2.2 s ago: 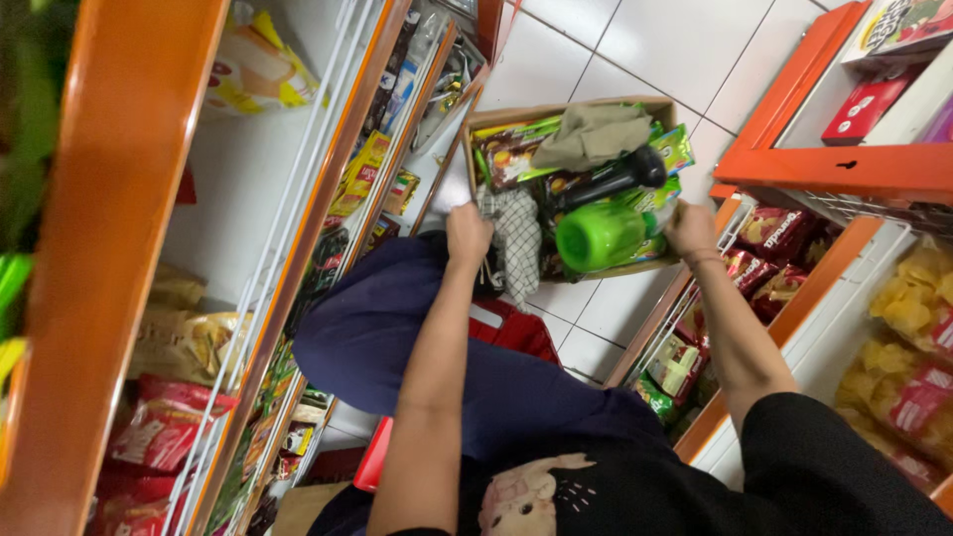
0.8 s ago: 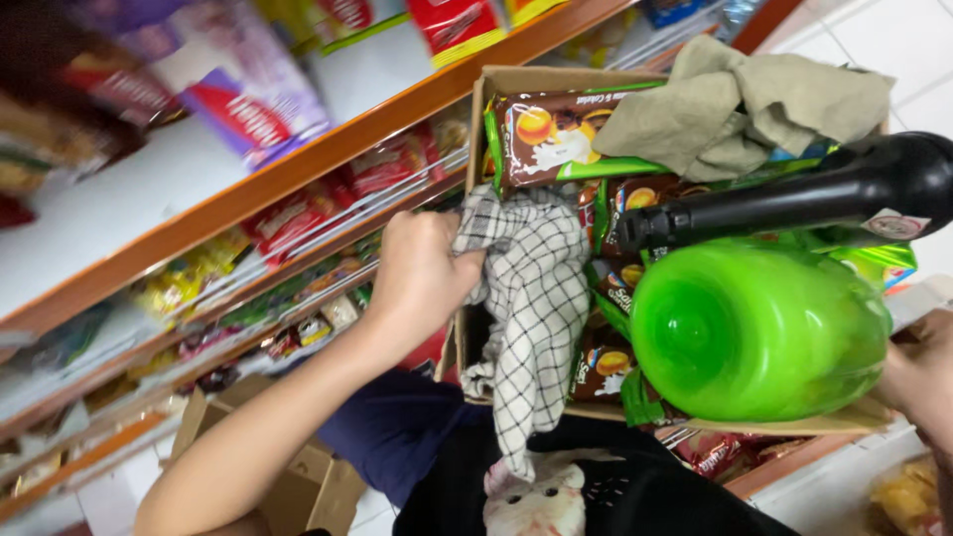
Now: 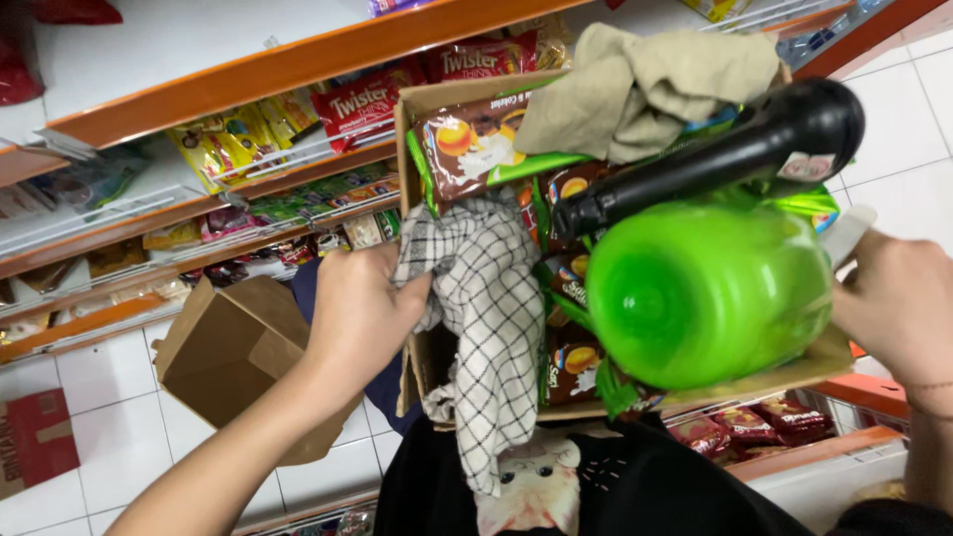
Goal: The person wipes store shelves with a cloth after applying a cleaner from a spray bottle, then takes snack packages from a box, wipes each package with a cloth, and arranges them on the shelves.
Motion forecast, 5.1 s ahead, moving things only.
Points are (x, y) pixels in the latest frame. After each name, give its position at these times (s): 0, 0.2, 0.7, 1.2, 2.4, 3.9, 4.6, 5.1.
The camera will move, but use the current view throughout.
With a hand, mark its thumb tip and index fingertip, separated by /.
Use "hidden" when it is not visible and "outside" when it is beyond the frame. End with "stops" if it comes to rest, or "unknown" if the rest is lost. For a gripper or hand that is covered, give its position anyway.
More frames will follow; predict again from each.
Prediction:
cardboard box of snack packages: (618, 246) (616, 238) (564, 245) (493, 252) (181, 422) (200, 421) stops
green spray bottle: (712, 295) (732, 275) (681, 296) (602, 257) (200, 402) (226, 421) (189, 467) (219, 482)
olive-beige cloth: (648, 92) (647, 79) (569, 109) (424, 131) (75, 398) (110, 412) (67, 445) (67, 445)
left hand: (422, 277)/(396, 289) (424, 277)/(395, 288) (371, 280)/(337, 315) (298, 351)/(282, 360) outside (164, 505)/(154, 510) (170, 503)/(100, 533) (255, 495)/(189, 485)
right hand: (800, 268)/(835, 269) (804, 272)/(839, 269) (764, 270)/(786, 242) (666, 231)/(659, 216) (244, 329)/(255, 321) (278, 338)/(286, 330) (246, 377)/(228, 367) (228, 415)/(214, 420)

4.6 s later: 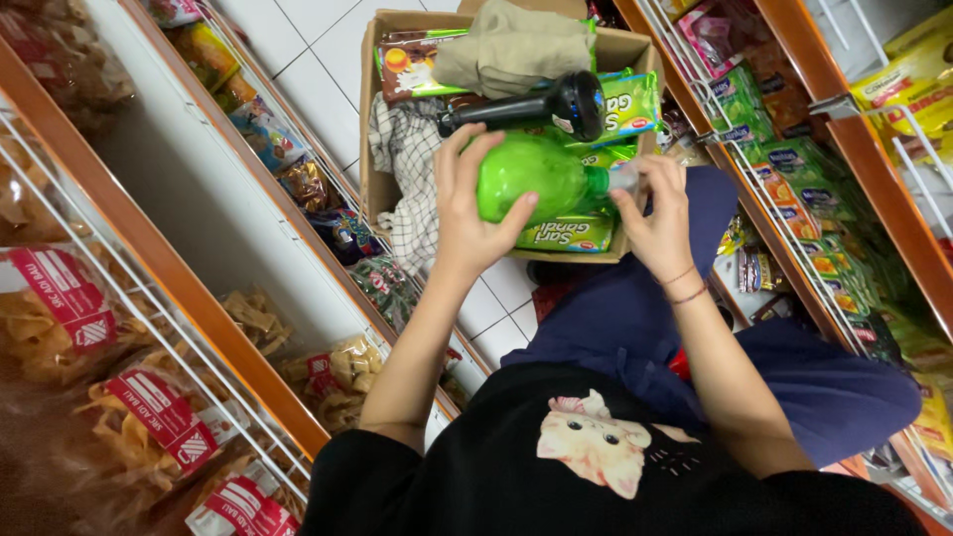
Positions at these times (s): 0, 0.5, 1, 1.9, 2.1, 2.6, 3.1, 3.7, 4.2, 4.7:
green spray bottle: (536, 179) (608, 259) (718, 278) outside outside (908, 214) outside outside outside outside
left hand: (534, 194)/(497, 136) (598, 298)/(594, 227) (755, 256)/(780, 219) outside outside outside outside outside outside outside
right hand: (617, 192)/(630, 173) (704, 258)/(702, 247) (832, 304)/(867, 276) outside outside outside outside outside outside (914, 453)/outside

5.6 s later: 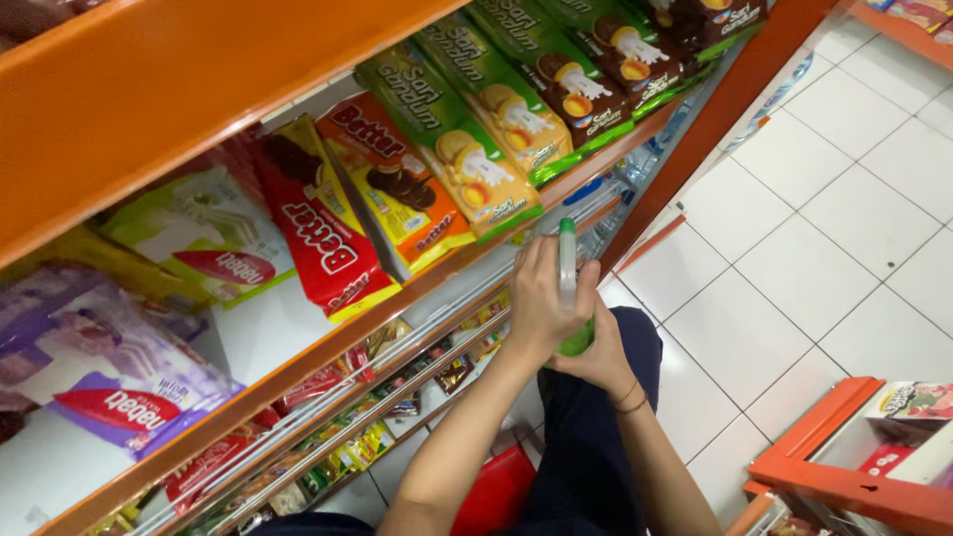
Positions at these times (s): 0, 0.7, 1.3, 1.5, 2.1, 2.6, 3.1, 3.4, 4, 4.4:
green spray bottle: (573, 313) (617, 278) (580, 301) (580, 295) (566, 308) (484, 340) (378, 416) (324, 462) (254, 531) outside
left hand: (593, 264)/(570, 246) (655, 233)/(626, 210) (602, 268)/(578, 248) (596, 259)/(573, 246) (591, 257)/(567, 250) (484, 295)/(464, 299) (346, 386)/(334, 393) (277, 447)/(271, 450) outside outside
right hand: (547, 354)/(571, 278) (575, 314)/(605, 257) (550, 334)/(584, 276) (549, 328)/(576, 277) (536, 331)/(571, 282) (474, 376)/(483, 318) (394, 443)/(370, 392) (356, 480)/(317, 437) (300, 529)/(246, 501) outside

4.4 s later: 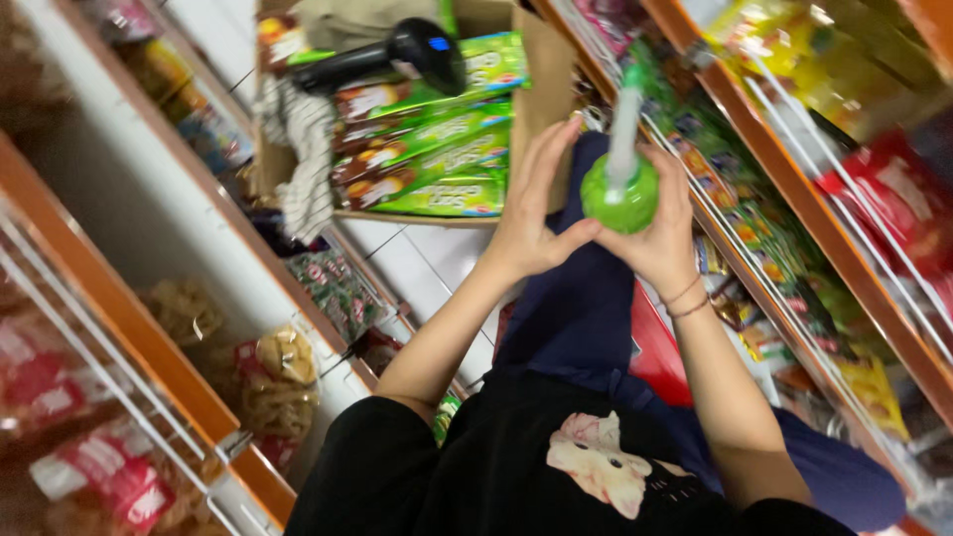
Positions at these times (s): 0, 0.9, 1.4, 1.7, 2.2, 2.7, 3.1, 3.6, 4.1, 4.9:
green spray bottle: (621, 186) (425, 211) (439, 224) (441, 227) (449, 190) (626, 198) (705, 271) (764, 275) (773, 252) (737, 219)
olive-beige cloth: (357, 21) (357, 21) (365, 36) (323, 50) (575, 56) (728, 245) (788, 322) (812, 348) (801, 391) (766, 371)
left hand: (601, 225)/(567, 124) (422, 202)/(376, 177) (425, 222)/(342, 194) (426, 220)/(390, 199) (427, 210)/(386, 206) (583, 219)/(575, 203) (641, 245)/(639, 246) (670, 251)/(674, 252) (700, 233)/(698, 232) (730, 228)/(730, 230)
right hand: (588, 220)/(642, 150) (426, 241)/(428, 171) (347, 112)/(372, 68) (344, 89)/(342, 27) (608, 106)/(687, 21) (752, 264)/(790, 265) (792, 334)/(821, 349) (834, 391)/(836, 387) (833, 429)/(836, 405) (799, 400)/(798, 378)

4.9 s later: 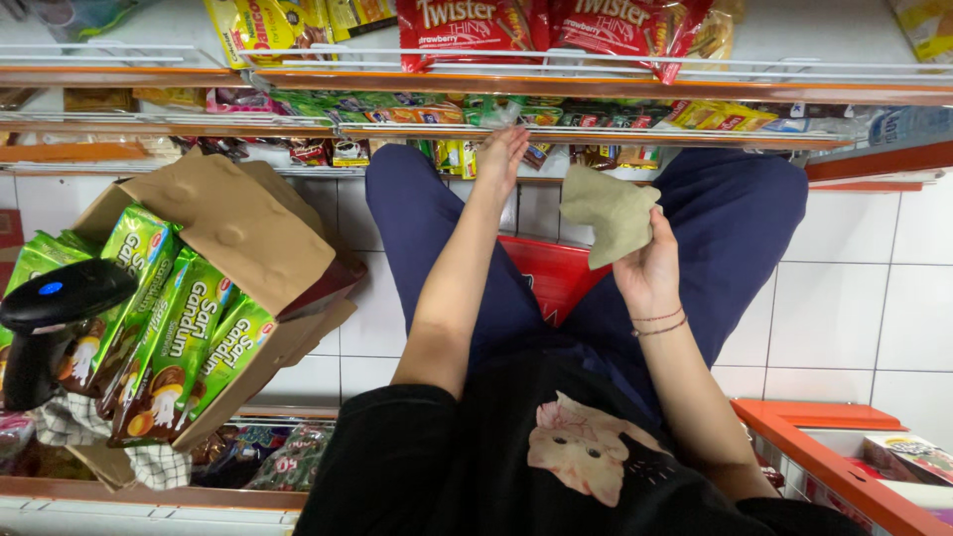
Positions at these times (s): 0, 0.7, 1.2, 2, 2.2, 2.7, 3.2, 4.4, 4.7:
olive-beige cloth: (610, 213) (592, 189) (631, 186) (620, 178) (563, 188) (566, 171) (572, 130) (770, 11) (607, 1)
left hand: (511, 120)/(515, 119) (573, 233)/(570, 186) (522, 184)/(545, 173) (562, 180)/(564, 182) (518, 163)/(531, 144) (490, 180)/(456, 118) (454, 148)/(463, 118) (759, 50)/outside (597, 37)/outside
right hand: (656, 208)/(641, 191) (630, 175)/(637, 165) (746, 113)/(685, 84) (722, 153)/(669, 77) (614, 174)/(563, 157) (667, 164)/(643, 158) (712, 110)/(730, 109) (745, 69)/(811, 29) (615, 62)/(664, 58)

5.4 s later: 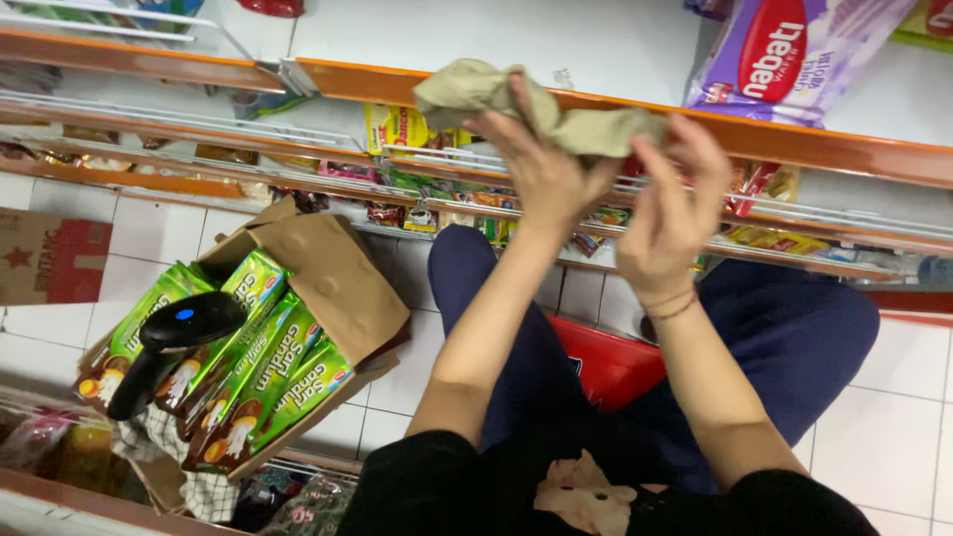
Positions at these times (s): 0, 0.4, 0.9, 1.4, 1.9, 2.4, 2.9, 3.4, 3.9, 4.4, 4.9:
olive-beige cloth: (533, 113) (407, 101) (454, 119) (448, 133) (532, 128) (530, 139) (403, 122) (525, 143) (799, 193) (735, 186) outside
left hand: (629, 141)/(518, 92) (477, 112)/(373, 103) (510, 134)/(447, 95) (510, 150)/(426, 107) (552, 150)/(573, 122) (538, 158)/(553, 131) (457, 106)/(402, 75) (607, 183)/(563, 126) (765, 218)/(826, 196) (719, 222)/(787, 189) (901, 253)/outside
right hand: (648, 187)/(644, 144) (628, 166)/(640, 108) (619, 164)/(623, 101) (591, 169)/(588, 123) (590, 199)/(587, 152) (580, 196)/(579, 150) (600, 184)/(607, 137) (778, 240)/(815, 211) (862, 275)/(904, 251) (926, 300)/outside outside

